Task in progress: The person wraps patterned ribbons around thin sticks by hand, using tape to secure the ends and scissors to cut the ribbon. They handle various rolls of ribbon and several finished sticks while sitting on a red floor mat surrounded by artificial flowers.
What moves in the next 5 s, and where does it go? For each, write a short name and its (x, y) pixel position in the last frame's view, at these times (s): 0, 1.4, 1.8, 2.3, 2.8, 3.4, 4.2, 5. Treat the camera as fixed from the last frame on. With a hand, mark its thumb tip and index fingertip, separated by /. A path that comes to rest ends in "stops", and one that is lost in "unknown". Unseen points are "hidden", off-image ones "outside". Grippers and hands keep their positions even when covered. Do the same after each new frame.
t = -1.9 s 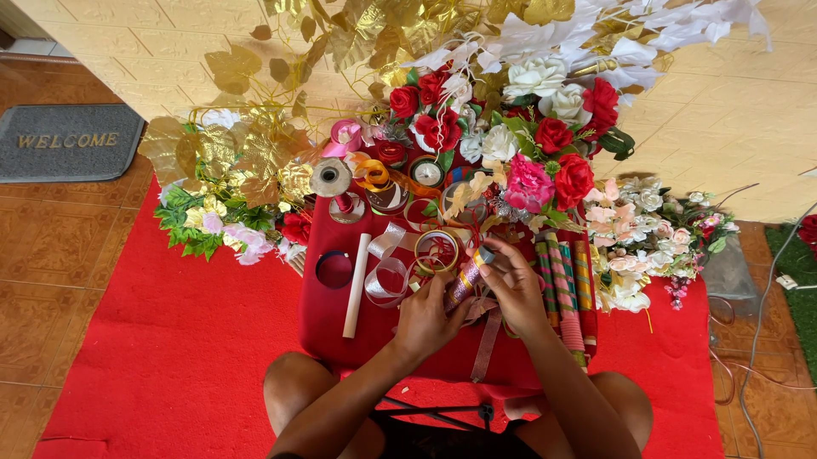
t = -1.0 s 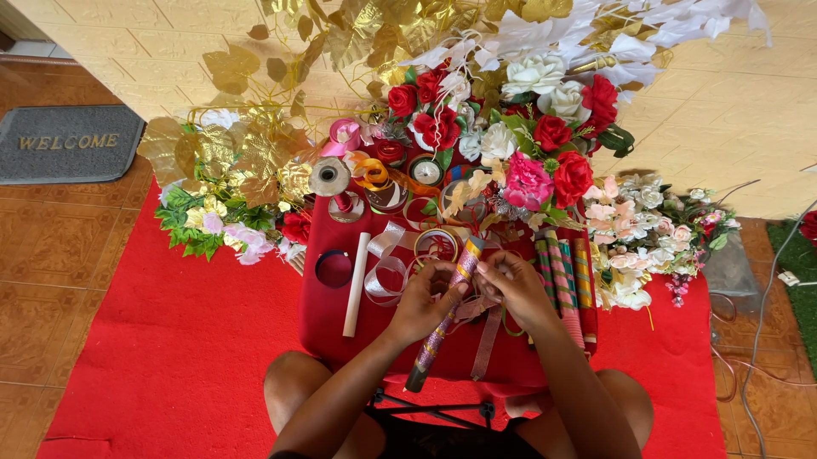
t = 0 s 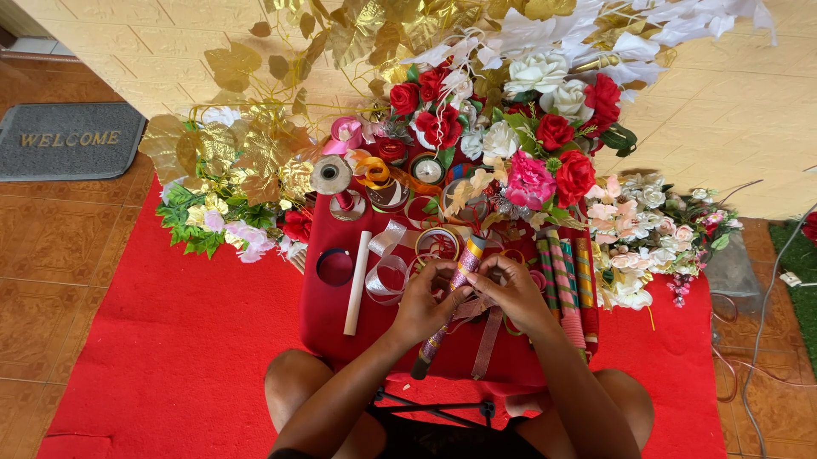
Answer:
purple and gold ribbon-wrapped stick: (448, 307) (428, 305) (431, 303) (433, 285) (429, 295) (440, 316) stops
small white strip of tape: hidden hidden hidden hidden (523, 238) (486, 242) (497, 244) (466, 260)
left hand: (468, 289)/(455, 266) (428, 258)/(447, 265) (433, 257)/(447, 262) (450, 269)/(447, 263) (447, 267)/(448, 265) (482, 303)/(469, 287) (469, 300)/(461, 260) (465, 286)/(453, 258)
right hand: (470, 276)/(477, 278) (457, 284)/(454, 288) (457, 285)/(452, 279) (457, 284)/(455, 282) (525, 249)/(523, 247) (492, 256)/(491, 258) (504, 255)/(503, 255) (471, 265)/(475, 271)

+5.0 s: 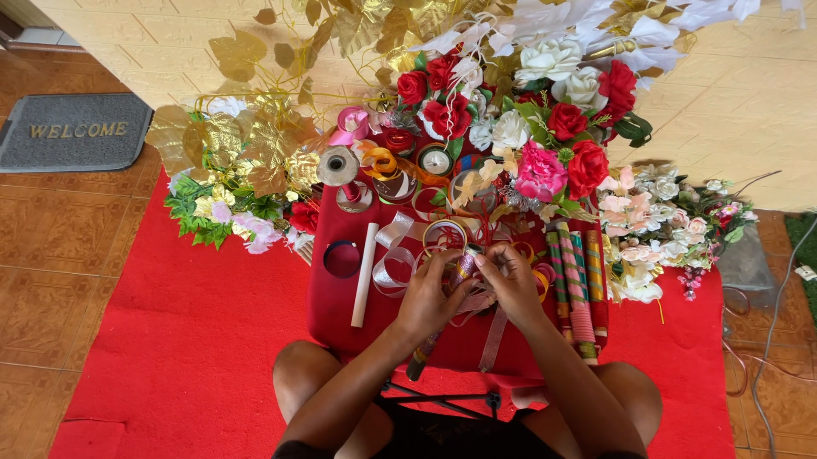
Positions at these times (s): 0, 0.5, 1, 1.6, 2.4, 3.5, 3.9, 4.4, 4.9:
left hand: (473, 280)/(461, 251) (473, 279)/(459, 252) (473, 281)/(463, 258) (460, 265)/(458, 255) (455, 268)/(455, 256) (457, 259)/(453, 252) (456, 260)/(455, 255) (455, 259)/(453, 258) (471, 288)/(459, 249)
right hand: (479, 258)/(483, 265) (483, 260)/(488, 266) (481, 259)/(487, 265) (474, 264)/(478, 270) (472, 267)/(477, 273) (465, 275)/(472, 281) (469, 273)/(476, 279) (464, 273)/(472, 279) (483, 271)/(493, 271)

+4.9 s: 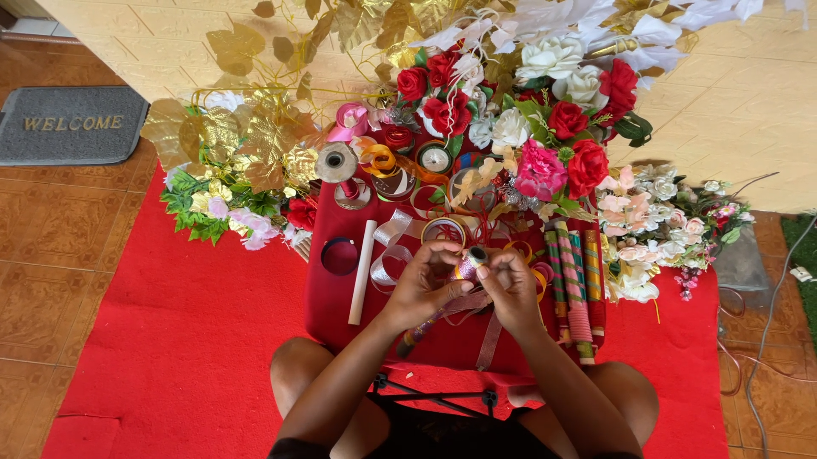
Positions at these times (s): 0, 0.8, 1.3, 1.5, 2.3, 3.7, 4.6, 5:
purple and gold ribbon-wrapped stick: (440, 303) (416, 294) (424, 290) (427, 289) (439, 288) (441, 301) (444, 314) (451, 310)
left hand: (470, 286)/(458, 247) (462, 284)/(462, 256) (462, 280)/(459, 252) (463, 282)/(458, 255) (472, 290)/(457, 249) (465, 281)/(462, 259) (466, 287)/(468, 265) (467, 280)/(469, 269)
right hand: (482, 269)/(492, 270) (482, 271)/(475, 251) (488, 262)/(474, 236) (476, 269)/(471, 246) (489, 261)/(490, 240) (488, 261)/(484, 261) (485, 256)/(482, 261) (484, 257)/(490, 258)

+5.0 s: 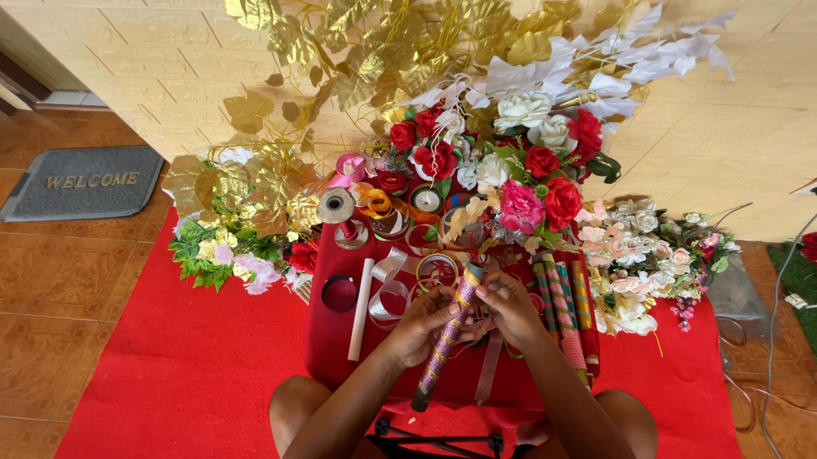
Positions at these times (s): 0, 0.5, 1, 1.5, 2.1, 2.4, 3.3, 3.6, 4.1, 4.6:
purple and gold ribbon-wrapped stick: (447, 337) (465, 319) (467, 305) (427, 281) (426, 363) (435, 369) (425, 366) stops
small white strip of tape: hidden hidden hidden (521, 245) (536, 265) (527, 288) (432, 338) (426, 338) (442, 356) (451, 359)
left hand: (460, 306)/(462, 297) (463, 311)/(465, 294) (473, 319)/(473, 301) (439, 285)/(433, 271) (425, 377)/(431, 357) (436, 372)/(441, 359) (438, 349)/(439, 340) (435, 342)/(435, 341) (448, 367)/(447, 359) (455, 369)/(455, 361)
right hand: (476, 286)/(482, 287) (491, 284)/(496, 287) (506, 270)/(507, 272) (530, 261)/(533, 264) (544, 276)/(550, 274) (535, 303)/(537, 302) (447, 353)/(447, 357) (440, 359)/(440, 357) (444, 360)/(445, 345) (455, 359)/(452, 354)

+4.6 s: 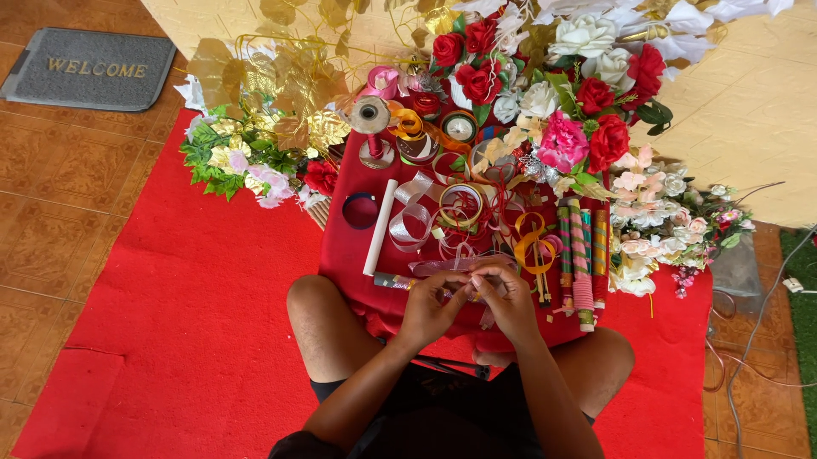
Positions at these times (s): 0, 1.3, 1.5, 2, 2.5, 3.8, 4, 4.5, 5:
right hand: (474, 279)/(471, 276) (483, 280)/(483, 276) (483, 276)/(483, 273) (483, 278)/(482, 270) (476, 280)/(484, 272) (492, 279)/(487, 274) (491, 282)/(492, 280) stops

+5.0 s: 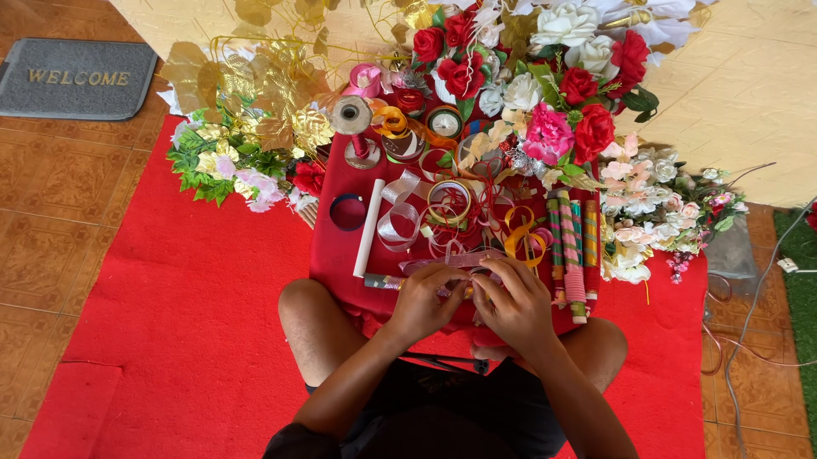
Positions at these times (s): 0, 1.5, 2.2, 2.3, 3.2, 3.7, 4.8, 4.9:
yellow tape roll: (448, 201) (448, 201) (448, 201) (448, 201) (448, 201) (448, 201) (480, 238) (477, 239)
small white strip of tape: (471, 278) (470, 275) (481, 256) (485, 253) (423, 223) (424, 224) hidden hidden
left hand: (468, 284)/(470, 280) (469, 278)/(469, 276) (479, 259)/(479, 257) (473, 253)/(474, 252) (419, 224)/(422, 228) (424, 224)/(424, 221) (461, 255)/(463, 232) (460, 250)/(463, 233)
right hand: (476, 278)/(475, 279) (478, 277)/(475, 279) (491, 263)/(486, 262) (506, 258)/(499, 258) (506, 296)/(508, 300) (476, 218)/(472, 211) (484, 251)/(473, 249) (486, 257)/(492, 248)

